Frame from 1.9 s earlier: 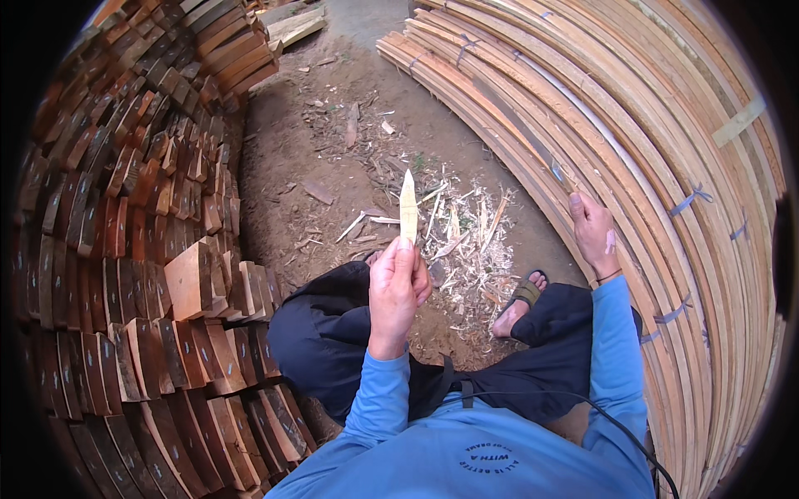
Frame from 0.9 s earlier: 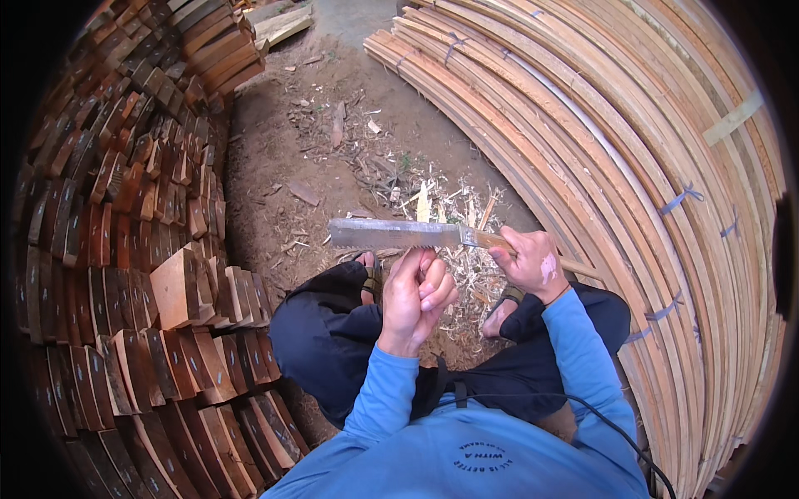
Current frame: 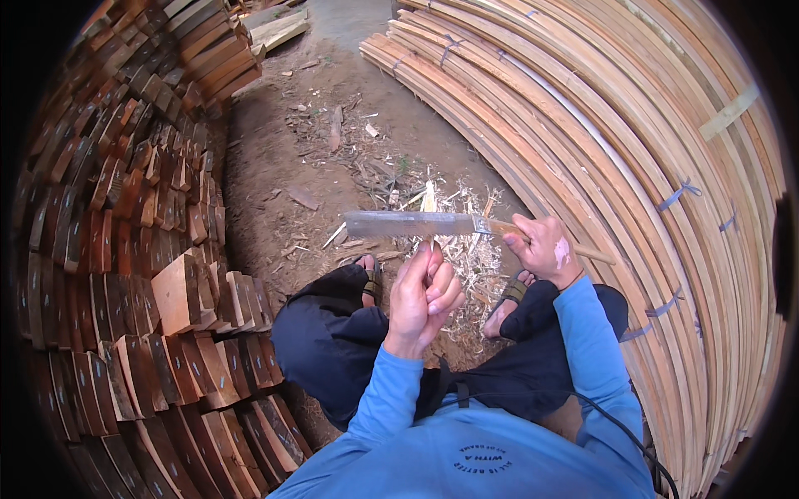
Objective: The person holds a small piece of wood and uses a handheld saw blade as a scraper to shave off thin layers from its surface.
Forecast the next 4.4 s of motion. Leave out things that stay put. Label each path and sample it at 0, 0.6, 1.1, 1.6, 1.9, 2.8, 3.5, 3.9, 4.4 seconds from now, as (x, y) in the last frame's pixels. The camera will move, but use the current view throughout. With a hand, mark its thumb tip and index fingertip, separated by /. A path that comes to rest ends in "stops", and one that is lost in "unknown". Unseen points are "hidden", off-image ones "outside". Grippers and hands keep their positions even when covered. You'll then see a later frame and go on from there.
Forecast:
small pointed piece of wood: (429, 207) (437, 209) (475, 231) (458, 222) (454, 221) (436, 220) (440, 222) (446, 230) (451, 224)
hand saw with wooden handle: (482, 225) (493, 231) (532, 188) (505, 251) (504, 245) (555, 168) (500, 257) (556, 174) (505, 253)
left hand: (421, 244)/(430, 271) (421, 246)/(423, 272) (449, 258)/(454, 289) (441, 254)/(445, 281) (442, 256)/(447, 281) (424, 251)/(438, 283) (437, 255)/(450, 288) (444, 261)/(453, 296) (448, 258)/(457, 293)
right hand: (500, 236)/(524, 236) (521, 246)/(549, 253) (550, 215)/(568, 228) (528, 267)/(556, 272) (524, 262)/(551, 262) (570, 193)/(580, 215) (520, 274)/(548, 281) (568, 202)/(579, 229) (525, 271)/(552, 277)

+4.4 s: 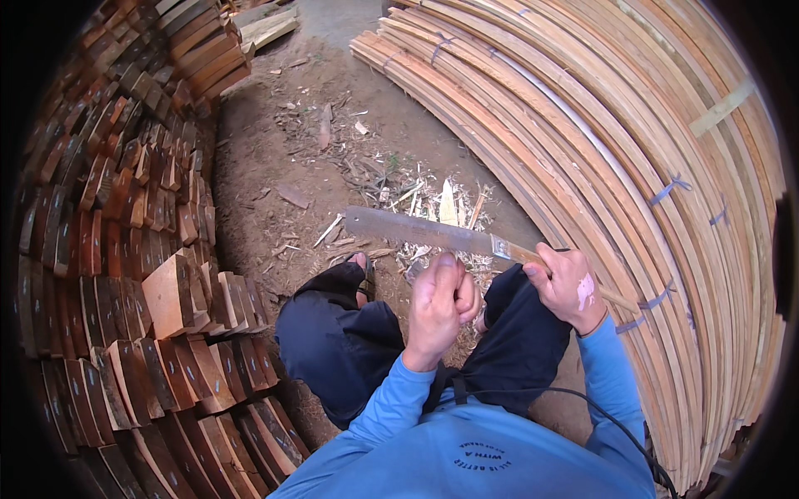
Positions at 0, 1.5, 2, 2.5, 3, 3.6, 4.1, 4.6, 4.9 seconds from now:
small pointed piece of wood: (448, 218) (461, 238) (460, 233) (513, 258) (515, 264) (455, 248) (460, 227) (460, 245) (450, 240)
hand saw with wooden handle: (501, 247) (511, 237) (537, 180) (542, 167) (542, 163) (503, 244) (497, 253) (580, 196) (526, 240)
left hand: (446, 253)/(456, 287) (450, 261)/(459, 296) (453, 265)/(461, 299) (498, 283)/(498, 312) (505, 282)/(509, 306) (459, 260)/(467, 276) (449, 258)/(456, 272) stops
right hand: (522, 264)/(548, 270) (532, 255)/(553, 264) (554, 204)/(563, 228) (536, 238)/(523, 233) (534, 237)/(535, 238) (537, 272)/(560, 285) (527, 277)/(554, 283) (588, 222)/(602, 242) (557, 265)/(579, 280)

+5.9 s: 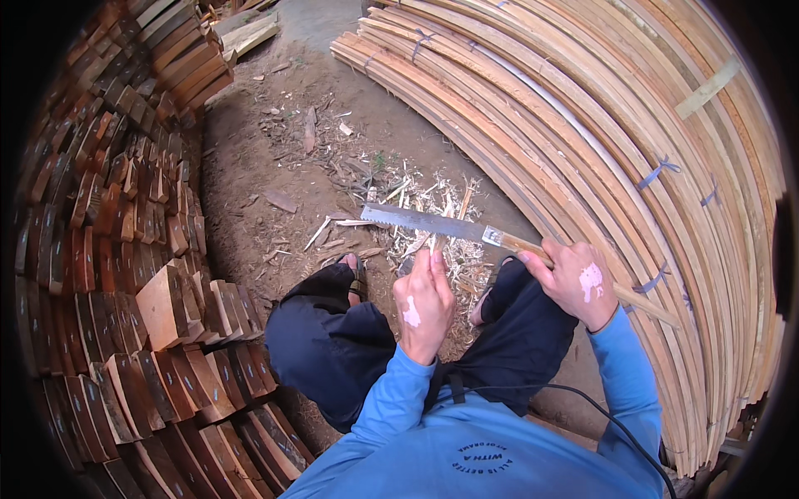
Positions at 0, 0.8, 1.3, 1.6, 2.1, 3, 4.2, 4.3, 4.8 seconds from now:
small pointed piece of wood: (434, 241) (439, 240) (431, 231) (429, 247) (419, 226) (435, 239) (508, 264) (512, 266) (484, 244)
hand saw with wooden handle: (492, 236) (490, 232) (511, 190) (474, 248) (521, 188) (478, 240) (525, 186) (521, 181) (501, 156)
left hand: (435, 254)/(438, 268) (434, 255)/(435, 268) (428, 249)/(427, 263) (432, 254)/(429, 265) (420, 252)/(420, 267) (437, 253)/(434, 267) (493, 278)/(489, 282) (498, 282)/(498, 287) (486, 275)/(497, 283)
right hand: (529, 251)/(556, 260) (523, 253)/(551, 260) (543, 211)/(563, 233) (510, 271)/(543, 280) (546, 213)/(568, 232) (513, 259)/(539, 272) (532, 242)/(533, 245) (532, 241)/(534, 245) (519, 202)/(524, 216)

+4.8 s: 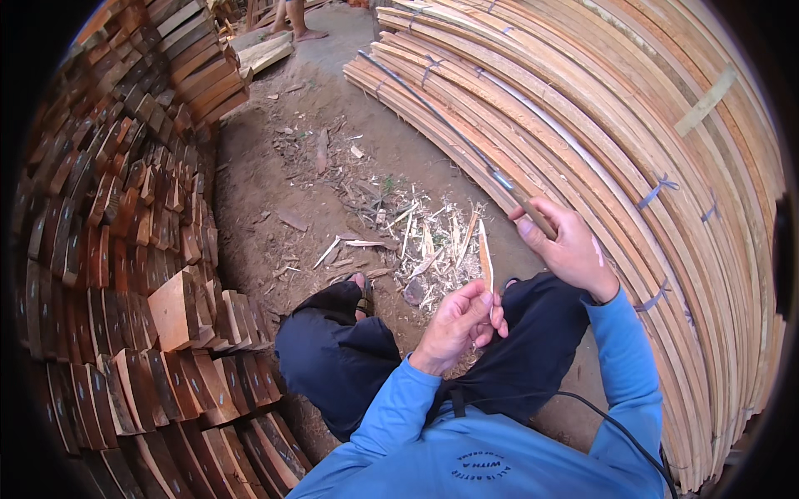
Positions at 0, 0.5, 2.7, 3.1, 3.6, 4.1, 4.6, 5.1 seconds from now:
small pointed piece of wood: (486, 263) (441, 234) (449, 255) (479, 264) (459, 256) (446, 249) (449, 255) (463, 259)
hand saw with wooden handle: (502, 181) (508, 265) (508, 257) (515, 222) (511, 255) (532, 214) (497, 251) (514, 202)
left hand: (487, 292)/(498, 300) (454, 272)/(464, 279) (452, 277)/(462, 289) (476, 295)/(486, 310) (457, 279)/(468, 295) (443, 272)/(456, 285) (447, 275)/(460, 289) (457, 287)/(468, 301)
right hand: (518, 223)/(524, 236) (532, 280)/(556, 289) (529, 267)/(550, 278) (540, 230)/(555, 248) (533, 266)/(548, 279) (545, 236)/(559, 254) (520, 264)/(541, 274) (534, 226)/(551, 243)

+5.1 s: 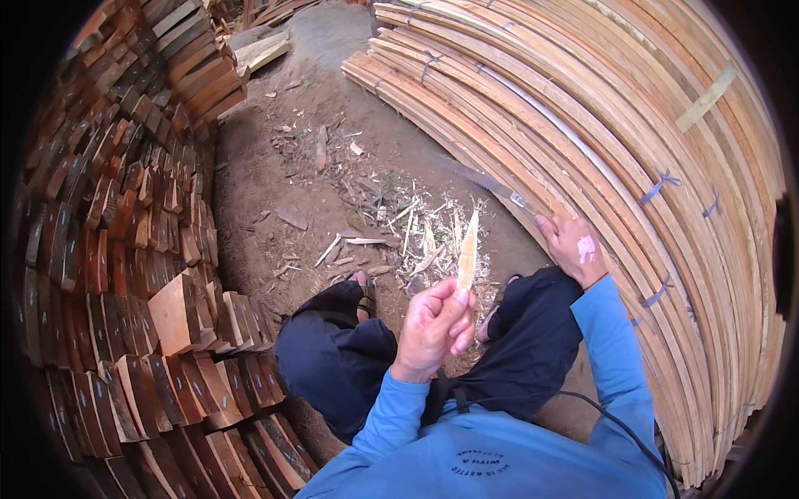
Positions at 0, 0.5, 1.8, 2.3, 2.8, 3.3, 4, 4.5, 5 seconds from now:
small pointed piece of wood: (467, 258) (451, 237) (452, 252) (460, 253) (453, 260) (464, 260) (454, 261) (446, 253) (461, 254)
hand saw with wooden handle: (517, 200) (503, 260) (545, 204) (514, 244) (501, 255) (509, 200) (507, 254) (509, 239) (524, 205)
left hand: (461, 287)/(472, 301) (448, 271)/(460, 285) (454, 277)/(462, 293) (458, 279)/(469, 297) (451, 279)/(463, 293) (452, 287)/(464, 303) (450, 277)/(461, 294) (435, 282)/(436, 294) (448, 282)/(456, 297)
right hand: (537, 224)/(554, 241) (527, 273)/(552, 280) (554, 227)/(570, 247) (534, 256)/(553, 266) (525, 268)/(550, 276) (529, 226)/(550, 243) (528, 268)/(553, 274) (533, 257)/(553, 271) (546, 232)/(569, 249)

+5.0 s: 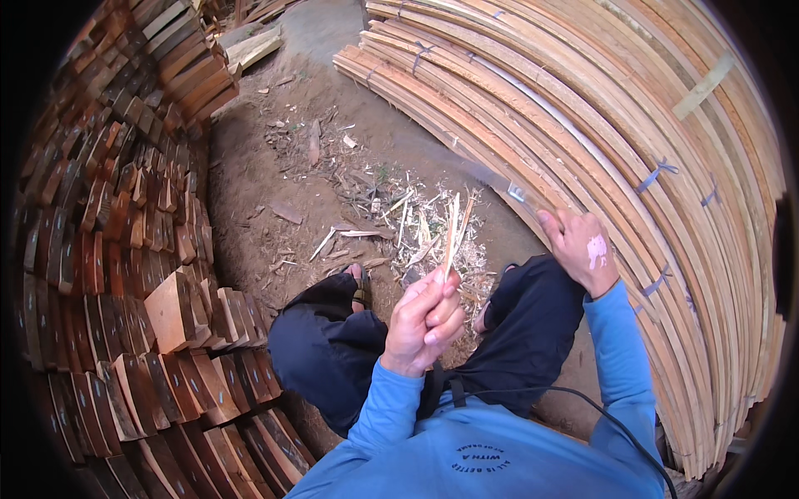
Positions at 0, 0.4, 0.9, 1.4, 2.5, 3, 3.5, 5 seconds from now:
small pointed piece of wood: (449, 243) (440, 225) (423, 233) (431, 233) (437, 243) (434, 237) (433, 235) (429, 240)
hand saw with wooden handle: (516, 192) (501, 250) (523, 184) (536, 196) (504, 242) (521, 226) (535, 188) (483, 228)
left hand: (437, 272)/(445, 287) (431, 265)/(444, 279) (423, 258)/(435, 275) (430, 259)/(441, 274) (433, 265)/(445, 281) (429, 265)/(443, 281) (431, 262)/(444, 280) (430, 257)/(443, 273)
right hand: (539, 219)/(564, 236) (527, 264)/(556, 269) (545, 203)/(561, 227) (553, 217)/(565, 239) (526, 256)/(552, 264) (539, 241)/(558, 256) (548, 212)/(564, 233) (509, 243)/(536, 246)

